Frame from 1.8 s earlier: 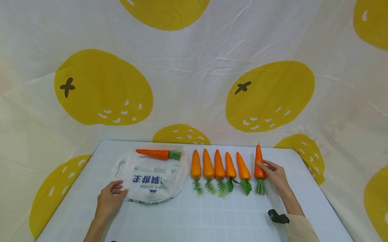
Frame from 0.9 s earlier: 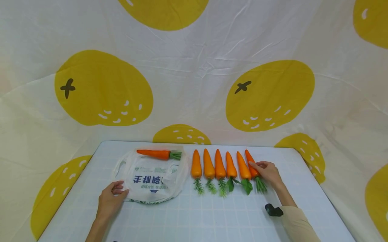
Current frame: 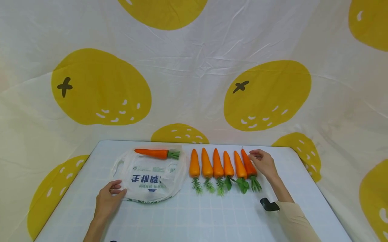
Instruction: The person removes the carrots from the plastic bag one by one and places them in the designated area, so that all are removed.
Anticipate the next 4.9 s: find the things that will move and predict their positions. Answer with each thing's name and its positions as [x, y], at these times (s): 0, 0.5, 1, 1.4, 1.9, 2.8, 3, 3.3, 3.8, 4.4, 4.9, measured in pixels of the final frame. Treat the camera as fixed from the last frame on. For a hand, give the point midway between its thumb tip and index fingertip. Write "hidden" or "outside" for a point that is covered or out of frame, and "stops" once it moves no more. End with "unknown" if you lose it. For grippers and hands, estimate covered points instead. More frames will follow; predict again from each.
right hand: [250, 155] [242, 149] [229, 144] [213, 144] [195, 145] [163, 154] [159, 154] [156, 154] [153, 154] stops

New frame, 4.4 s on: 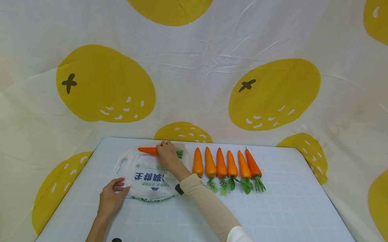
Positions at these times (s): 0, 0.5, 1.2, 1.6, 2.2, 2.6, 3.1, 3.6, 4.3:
large dark orange carrot with green stems: [159, 152] [159, 151] [156, 153] [153, 152] [155, 144] [160, 141] [171, 142] [184, 142] [203, 145]
right hand: [155, 152] [155, 151] [154, 154] [151, 154] [151, 147] [157, 142] [169, 142] [183, 141] [203, 145]

